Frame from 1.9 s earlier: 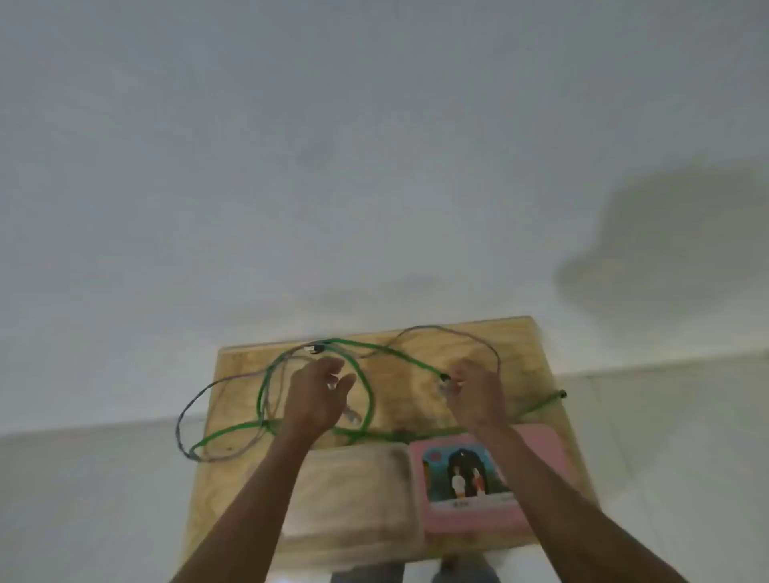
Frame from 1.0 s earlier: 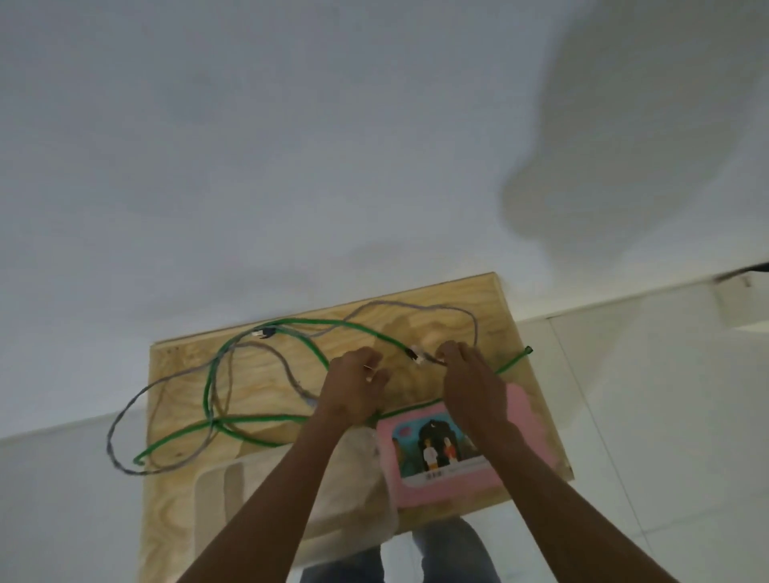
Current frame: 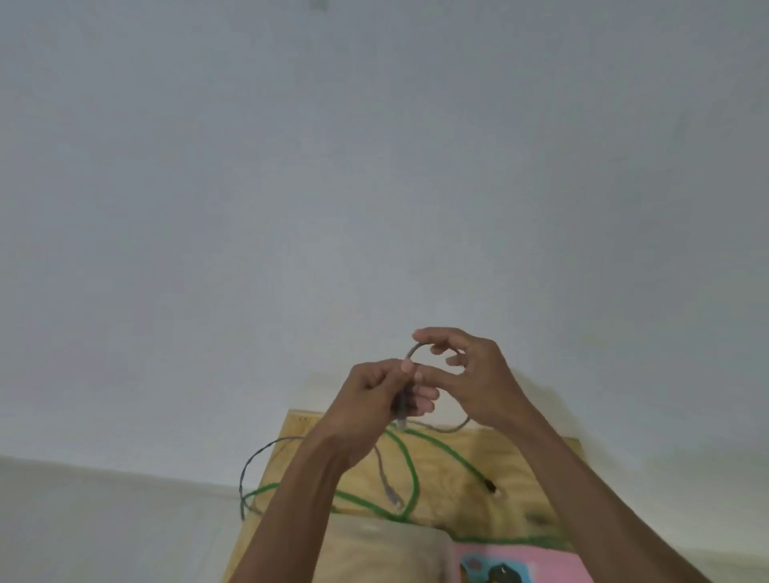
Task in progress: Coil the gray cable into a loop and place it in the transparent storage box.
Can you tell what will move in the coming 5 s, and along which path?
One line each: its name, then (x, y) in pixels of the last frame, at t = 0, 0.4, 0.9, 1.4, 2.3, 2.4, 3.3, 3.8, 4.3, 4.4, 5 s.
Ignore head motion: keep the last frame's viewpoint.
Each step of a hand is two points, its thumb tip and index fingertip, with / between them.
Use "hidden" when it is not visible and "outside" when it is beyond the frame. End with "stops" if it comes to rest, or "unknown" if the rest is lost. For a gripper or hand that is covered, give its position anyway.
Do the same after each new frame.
gray cable: (390, 427) (382, 418) (388, 429) (403, 417) (415, 372) (432, 359) (428, 336) (426, 326) (436, 342) (427, 340) (367, 272)
left hand: (407, 361)/(432, 380) (385, 341)/(418, 349) (396, 291)/(423, 296) (392, 321)/(394, 336) (387, 246)/(395, 269) (403, 266)/(399, 318) (400, 248)/(399, 300) (403, 214)/(440, 253) (405, 248)/(419, 323) (405, 249)/(435, 327) (347, 198)/(384, 210)
right hand: (412, 369)/(415, 339) (388, 314)/(380, 318) (397, 354)/(380, 357) (427, 358)/(431, 378) (391, 324)/(386, 335) (401, 297)/(407, 308) (404, 274)/(412, 298) (410, 288)/(404, 303) (403, 271)/(420, 302) (406, 269)/(427, 288) (393, 327)/(381, 338)

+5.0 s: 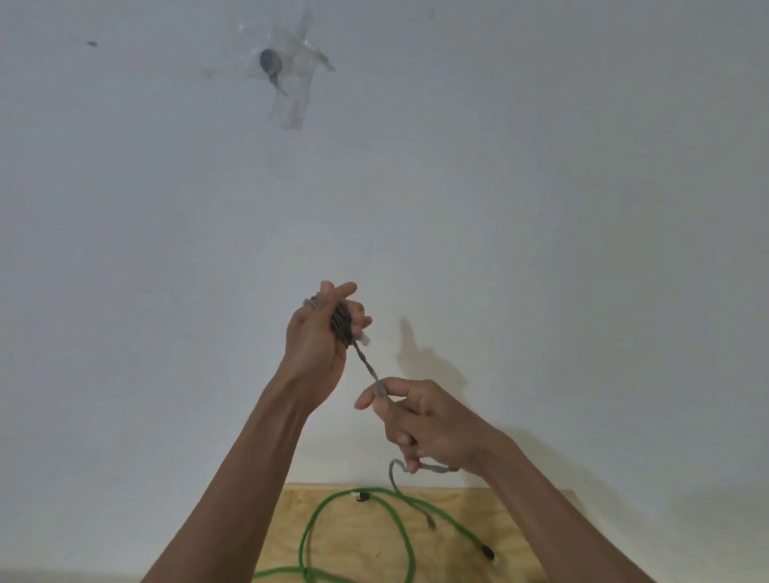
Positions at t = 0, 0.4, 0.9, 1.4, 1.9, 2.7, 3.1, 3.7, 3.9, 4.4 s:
gray cable: (348, 337) (328, 342) (409, 395) (347, 349) (379, 384) (363, 395) (371, 382) (364, 366) (361, 347) (350, 369)
left hand: (324, 281)/(358, 287) (351, 322)/(358, 362) (412, 348)/(459, 409) (370, 332)/(384, 384) (361, 325)/(426, 389) (363, 346)/(383, 415) (352, 327)/(402, 401) (342, 321)/(395, 371) (337, 311)/(394, 329) (325, 322)/(340, 391)
right hand: (372, 398)/(361, 410) (381, 427)/(356, 410) (400, 348)/(403, 362) (370, 422)/(372, 437) (387, 354)/(379, 358) (380, 370)/(387, 371) (384, 353)/(377, 376) (385, 361)/(380, 362) (363, 389)/(357, 414) (378, 358)/(354, 393)

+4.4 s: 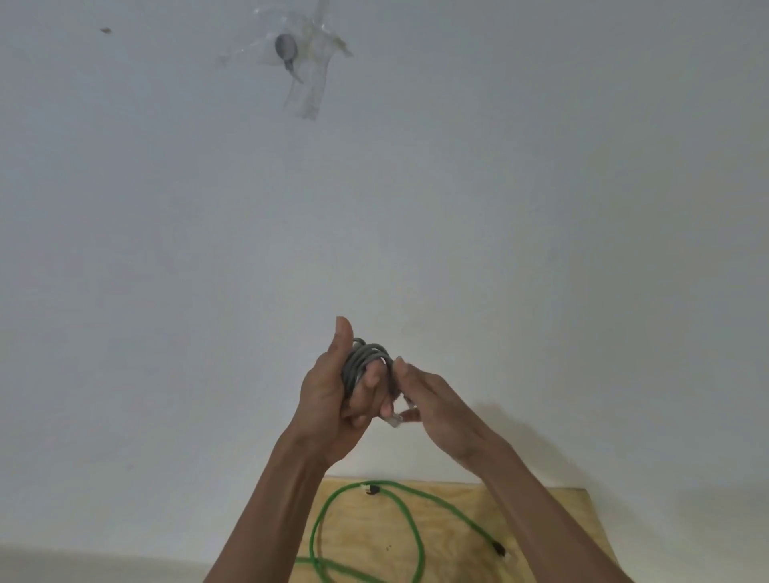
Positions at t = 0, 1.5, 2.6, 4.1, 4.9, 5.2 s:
gray cable: (367, 364) (389, 381) (376, 382) (357, 374) (357, 370) (364, 365)
left hand: (342, 317)/(356, 386) (360, 323)/(361, 382) (351, 320)/(351, 377) (322, 320)/(341, 361) (316, 332)/(354, 359) (313, 333)/(355, 351)
right hand: (395, 354)/(370, 389) (401, 343)/(393, 342) (384, 372)/(365, 374) (360, 381)/(366, 350) (367, 375)/(374, 345) (375, 366)/(384, 338)

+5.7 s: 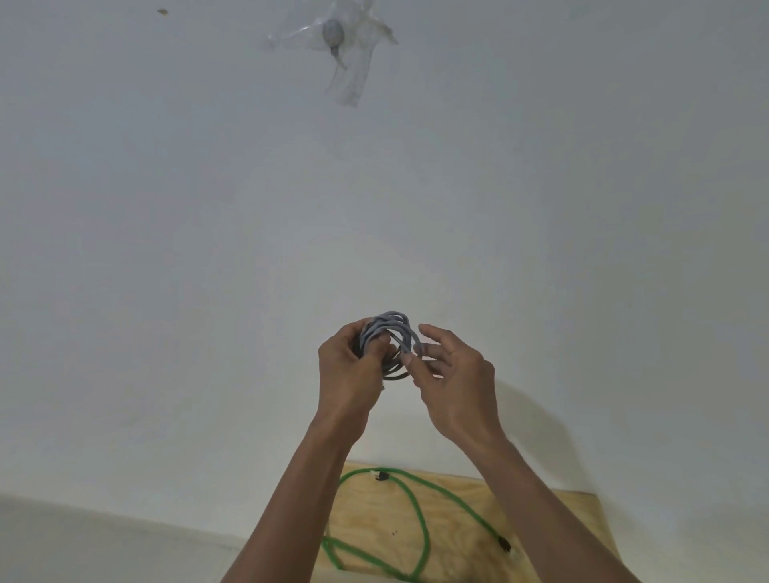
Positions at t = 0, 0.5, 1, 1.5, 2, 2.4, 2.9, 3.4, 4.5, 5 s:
gray cable: (389, 344) (375, 345) (397, 365) (400, 350) (399, 353) (391, 351) (374, 346) (360, 347) (310, 367) (320, 410)
left hand: (384, 340)/(392, 324) (366, 341)/(380, 333) (386, 353)/(396, 363) (386, 332)/(399, 335) (382, 330)/(395, 338) (375, 333)/(388, 337) (354, 324)/(369, 326) (344, 322)/(340, 315) (307, 346)/(307, 343) (315, 366)/(308, 416)
right hand: (407, 353)/(419, 326) (433, 336)/(428, 327) (435, 324)/(428, 318) (423, 328)/(418, 331) (405, 344)/(387, 333) (379, 392)/(378, 324) (401, 326)/(381, 342) (421, 337)/(405, 347) (324, 382)/(326, 384) (339, 411)/(339, 413)

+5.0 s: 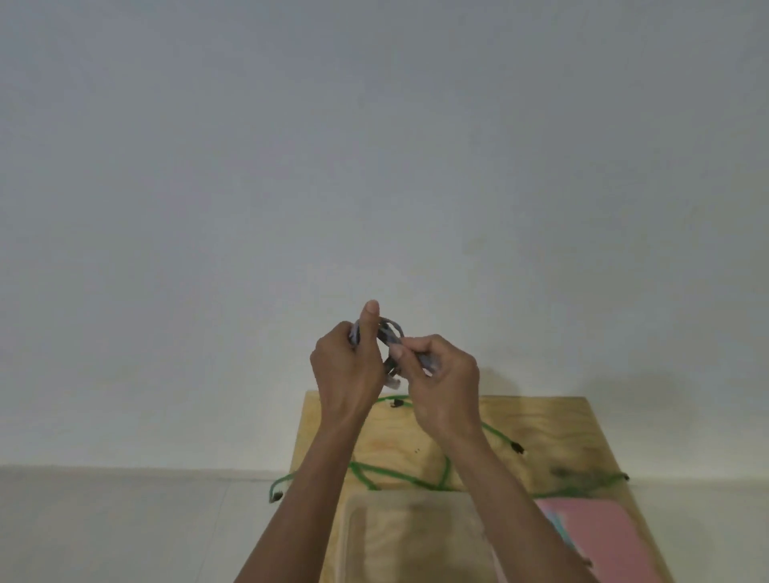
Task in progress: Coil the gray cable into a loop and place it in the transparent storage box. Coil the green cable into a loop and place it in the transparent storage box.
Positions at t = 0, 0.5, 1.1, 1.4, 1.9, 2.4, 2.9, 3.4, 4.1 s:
gray cable: (382, 347) (422, 422) (409, 507) (393, 538) (371, 529) stops
green cable with black plugs: (415, 435) (415, 435) (415, 435) (415, 435) (415, 435) (415, 435) (415, 435) (410, 429) (435, 382)
left hand: (369, 300)/(365, 355) (388, 375)/(411, 416) (355, 466)/(353, 460) (365, 514)/(349, 487) (364, 519)/(350, 488) (359, 515)/(348, 485) (369, 444)/(361, 432) (356, 417)/(355, 423) (395, 355)/(373, 355)
right hand: (398, 347)/(398, 349) (438, 417)/(444, 406) (421, 499)/(424, 493) (406, 531)/(407, 524) (383, 523)/(383, 522) (404, 501)/(401, 513) (450, 444)/(446, 443) (442, 441)/(438, 429) (481, 327)/(476, 313)

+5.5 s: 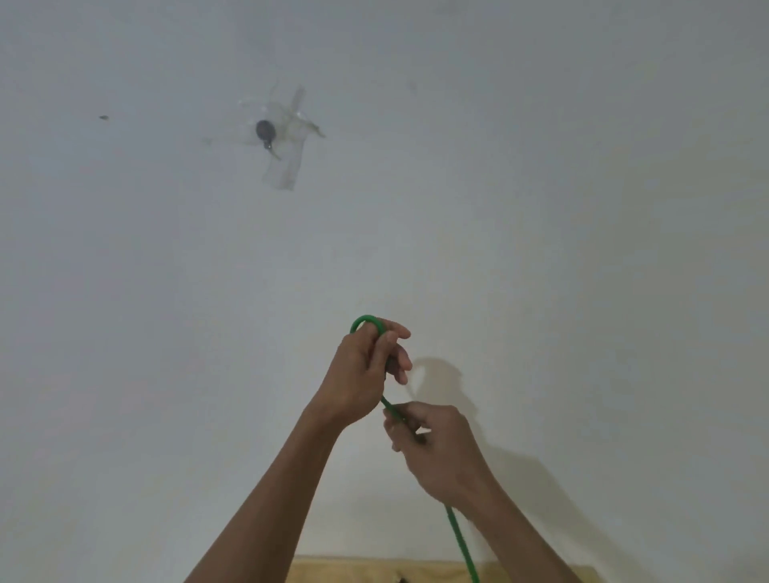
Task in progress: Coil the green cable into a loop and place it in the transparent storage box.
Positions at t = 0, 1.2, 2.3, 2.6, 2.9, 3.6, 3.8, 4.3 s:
green cable with black plugs: (392, 408) (389, 381) (375, 377) (390, 390) (412, 392) (390, 430) (384, 421) (384, 405)
left hand: (387, 332)/(404, 341) (396, 321)/(404, 337) (388, 336)/(390, 352) (387, 353)/(407, 416) (415, 342)/(436, 389) (394, 373)/(408, 440) (376, 363)/(397, 439) (362, 359)/(386, 432)
right hand: (388, 416)/(382, 427) (404, 404)/(396, 403) (392, 416)/(379, 397) (391, 372)/(397, 355) (410, 364)/(402, 374) (391, 411)/(400, 398) (383, 396)/(389, 392) (378, 376)/(382, 382)

